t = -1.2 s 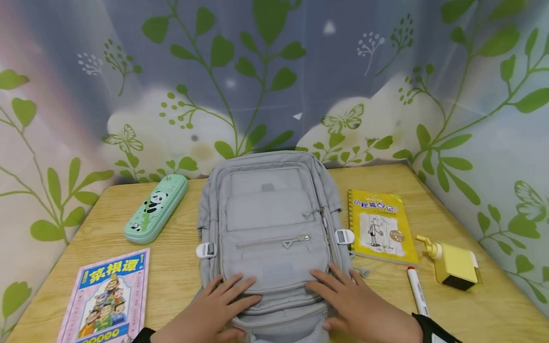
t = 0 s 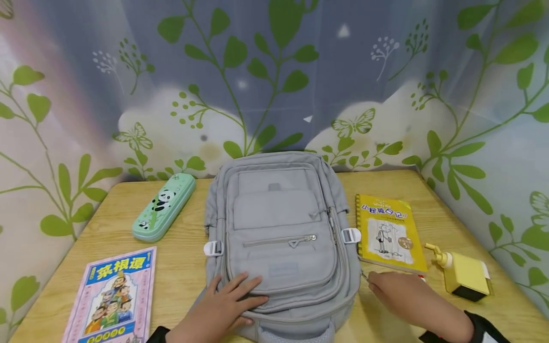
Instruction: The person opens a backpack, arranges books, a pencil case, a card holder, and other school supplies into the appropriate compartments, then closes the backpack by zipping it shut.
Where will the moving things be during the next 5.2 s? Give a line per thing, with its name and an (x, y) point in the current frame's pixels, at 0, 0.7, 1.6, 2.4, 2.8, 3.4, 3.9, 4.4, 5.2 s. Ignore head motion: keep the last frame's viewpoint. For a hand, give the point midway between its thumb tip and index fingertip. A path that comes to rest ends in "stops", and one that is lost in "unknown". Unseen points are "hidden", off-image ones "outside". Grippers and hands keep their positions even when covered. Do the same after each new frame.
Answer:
left hand: (263, 304) (274, 308) (306, 330) (236, 304) (204, 266) (209, 237) (235, 237) (267, 247) (255, 231)

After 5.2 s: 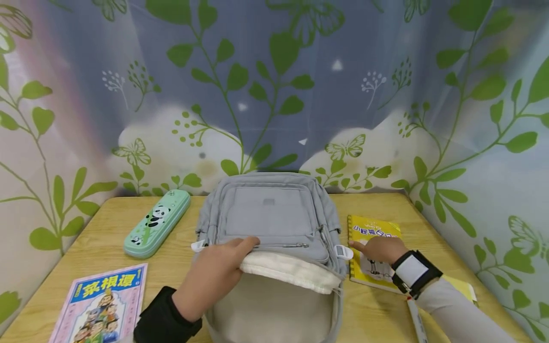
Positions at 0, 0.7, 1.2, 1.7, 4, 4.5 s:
yellow spiral-bound book: (377, 248) (391, 242) (401, 238) (384, 230) hidden (302, 285)
left hand: (251, 246) (251, 250) (253, 249) (255, 243) (263, 226) (268, 234)

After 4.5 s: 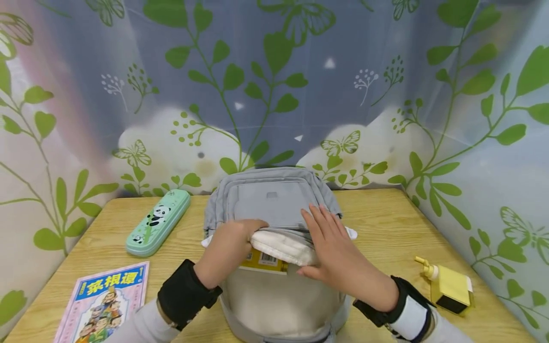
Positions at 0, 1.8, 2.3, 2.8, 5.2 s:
pink illustrated book: (103, 308) (115, 308) (130, 307) (180, 272) (290, 252)
left hand: (264, 230) (107, 310) (113, 282) (160, 238) (288, 250)
right hand: (299, 239) (301, 236) (301, 234) (295, 226) (289, 223)

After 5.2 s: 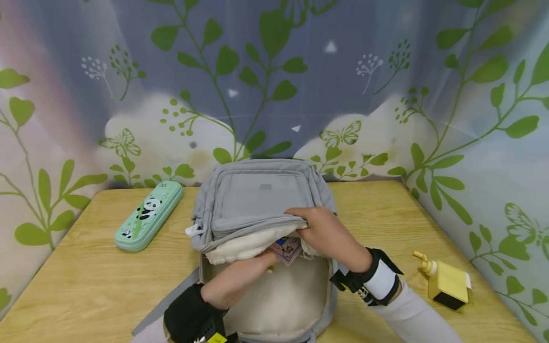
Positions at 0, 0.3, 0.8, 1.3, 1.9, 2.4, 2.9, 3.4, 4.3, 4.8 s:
left hand: (284, 248) (276, 290) (192, 238) (205, 245) (199, 261) (194, 295) (226, 327) (225, 329) (234, 307) (241, 311)
right hand: (286, 219) (290, 234) (293, 285) (237, 244) (227, 243) (226, 242) unknown

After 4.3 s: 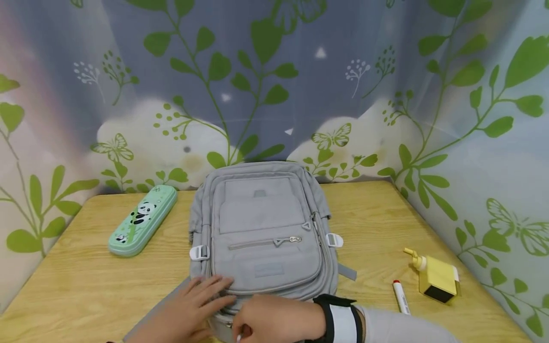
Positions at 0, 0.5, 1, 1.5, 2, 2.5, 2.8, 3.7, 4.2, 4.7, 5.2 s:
left hand: (231, 308) (238, 311) (238, 318) (233, 317) (229, 316) (229, 314) (237, 289) (301, 210) (303, 214) stops
right hand: (238, 336) (256, 322) (325, 302) (350, 269) (345, 243) (333, 231) (321, 217) (314, 214) (328, 239) (333, 287) (313, 300)

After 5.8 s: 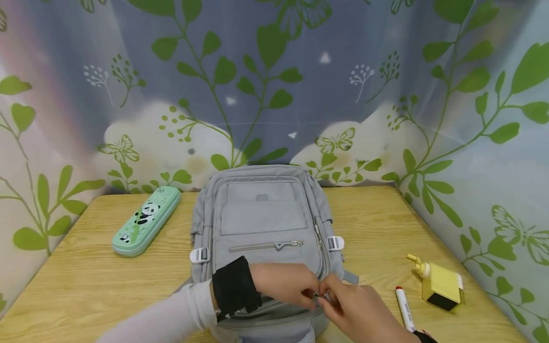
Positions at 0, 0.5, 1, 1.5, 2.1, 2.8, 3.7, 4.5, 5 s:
left hand: (311, 299) (314, 313) (307, 303) (261, 307) (194, 292) (186, 267) (202, 236) (251, 243) (251, 237)
right hand: (317, 292) (322, 272) (308, 275) (308, 271) (308, 273) (308, 274) (308, 278) (315, 240) (411, 248)

